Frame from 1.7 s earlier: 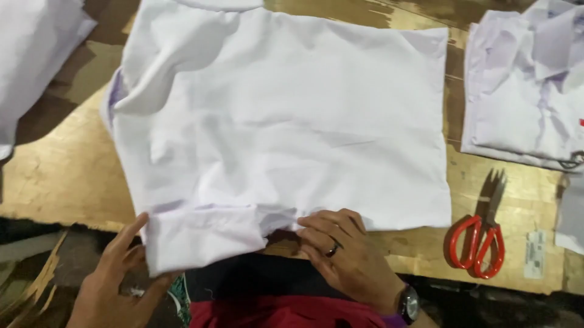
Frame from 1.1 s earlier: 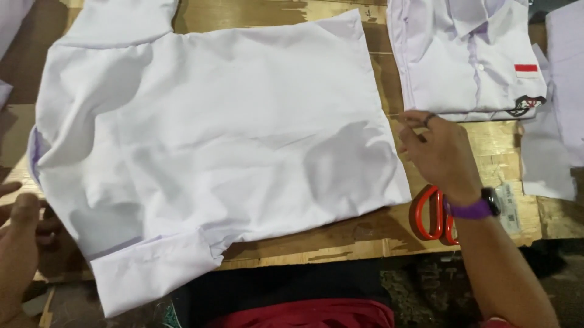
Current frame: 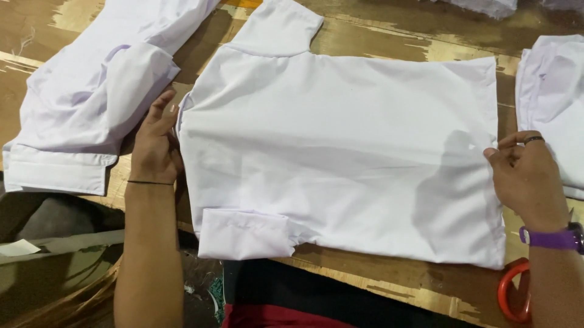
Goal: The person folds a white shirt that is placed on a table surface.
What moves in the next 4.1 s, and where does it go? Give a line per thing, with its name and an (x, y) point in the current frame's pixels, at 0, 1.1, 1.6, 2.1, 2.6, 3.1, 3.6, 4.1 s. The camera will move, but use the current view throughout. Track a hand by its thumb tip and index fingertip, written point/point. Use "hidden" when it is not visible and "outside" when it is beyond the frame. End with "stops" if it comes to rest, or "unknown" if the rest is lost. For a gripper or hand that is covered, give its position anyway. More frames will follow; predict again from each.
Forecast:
white short-sleeved shirt: (338, 150) (312, 154) (322, 138) (334, 149) (332, 157) (338, 163) (338, 155) (348, 140)
left hand: (178, 108)/(171, 94) (166, 225)/(149, 238) (206, 153)/(196, 142) (217, 164)/(203, 146) (190, 231)/(186, 228) (194, 234)/(186, 226) (234, 188)/(212, 152) (242, 182)/(233, 150)
right hand: (490, 149)/(500, 151) (490, 267)/(482, 251) (484, 204)/(479, 190) (487, 201)/(490, 189) (529, 224)/(541, 217) (512, 222)/(523, 222) (499, 214)/(503, 202) (299, 189)/(299, 153)

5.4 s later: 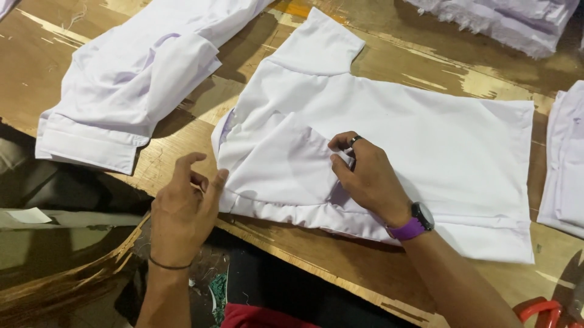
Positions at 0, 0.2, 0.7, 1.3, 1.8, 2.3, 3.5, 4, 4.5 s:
white short-sleeved shirt: (374, 164) (375, 164) (382, 166) (365, 172) (367, 181) (373, 178) (361, 185) (367, 178) (356, 167)
left hand: (226, 174)/(205, 161) (232, 149)/(203, 138) (245, 143)/(219, 128) (311, 151)/(311, 111) (269, 64)/(259, 73) (269, 43)/(263, 50) (254, 140)/(251, 131) (257, 138)/(264, 103) (314, 204)/(319, 171)
right hand: (333, 157)/(334, 145) (322, 156)/(323, 134) (439, 163)/(441, 135) (519, 130)/(527, 105) (536, 123)/(539, 122) (556, 125)/(565, 125) (546, 181)/(526, 172) (559, 174)/(554, 167) (528, 231)/(525, 228)

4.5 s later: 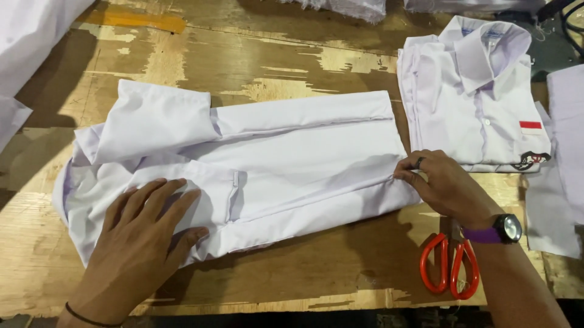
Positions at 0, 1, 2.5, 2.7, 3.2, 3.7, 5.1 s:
white short-sleeved shirt: (239, 173) (247, 166) (247, 167) (247, 165) (251, 167) (258, 178) (275, 181)
left hand: (199, 232)/(194, 194) (191, 229)/(184, 180) (87, 144)/(88, 117) (103, 123)/(94, 104) (151, 148)/(133, 108) (191, 228)/(198, 226) (86, 139)/(111, 127)
right hand: (397, 176)/(396, 174) (410, 180)/(420, 188) (258, 172)/(241, 158) (263, 153)/(241, 136) (309, 119)/(303, 103) (353, 113)/(346, 116) (383, 102)/(380, 98)

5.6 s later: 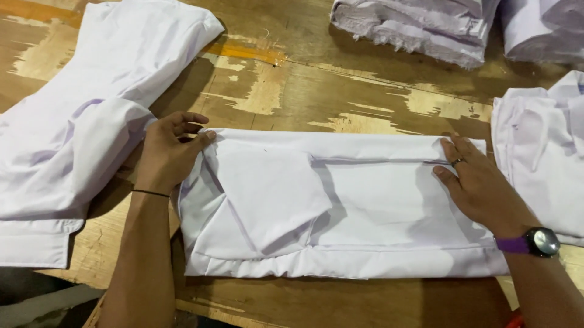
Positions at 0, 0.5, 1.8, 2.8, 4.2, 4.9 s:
white short-sleeved shirt: (338, 205) (333, 203) (338, 187) (337, 182) (339, 182) (343, 183)
left hand: (214, 133)/(208, 125) (296, 205)/(287, 145) (252, 137)/(252, 138) (253, 262)/(241, 222) (219, 161)/(215, 137) (262, 195)/(269, 188)
right hand: (437, 169)/(441, 141) (437, 171)/(447, 141) (329, 276)/(318, 253) (371, 220)/(384, 223) (300, 173)/(298, 174) (310, 181)/(310, 183)

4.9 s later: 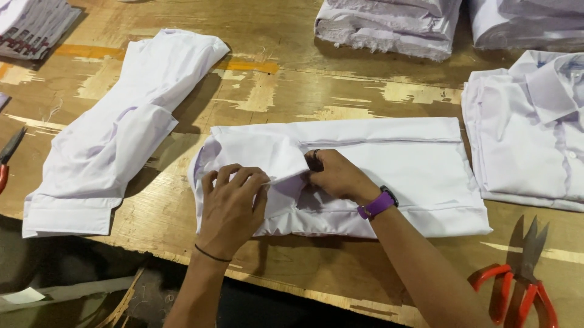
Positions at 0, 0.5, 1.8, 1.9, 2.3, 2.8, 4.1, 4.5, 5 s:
white short-sleeved shirt: (336, 178) (340, 177) (339, 183) (338, 183) (339, 182) (342, 190) (330, 182) (321, 184) (322, 181)
left hand: (262, 190)/(267, 184) (254, 190)/(255, 174) (299, 197)/(302, 197) (297, 200)/(301, 199) (303, 171)/(292, 146) (286, 169)/(272, 140) (211, 138)/(225, 117) (214, 131)/(230, 124) (213, 132)/(228, 127)
right hand: (307, 178)/(307, 180) (305, 172)/(307, 159) (328, 157)/(328, 146) (327, 157)/(328, 146) (313, 166)/(306, 148) (366, 154)/(373, 135) (449, 132)/(456, 120) (456, 130)/(459, 126) (469, 128)/(463, 126)

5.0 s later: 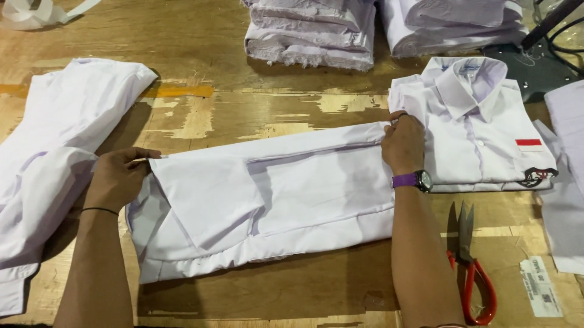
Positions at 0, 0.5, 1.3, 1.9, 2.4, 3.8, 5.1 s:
white short-sleeved shirt: (269, 199) (272, 195) (280, 189) (279, 192) (292, 193) (284, 205) (263, 204)
left hand: (142, 166)/(160, 158) (164, 162)/(153, 165) (160, 126)/(155, 142) (129, 195)/(127, 183) (145, 147)/(148, 144) (203, 190)/(197, 160) outside
right hand: (393, 128)/(388, 127) (383, 129)/(388, 126) (391, 131)/(393, 129) (390, 132)/(397, 132) (411, 158)/(414, 159) (383, 292)/(395, 264) outside/(346, 319)

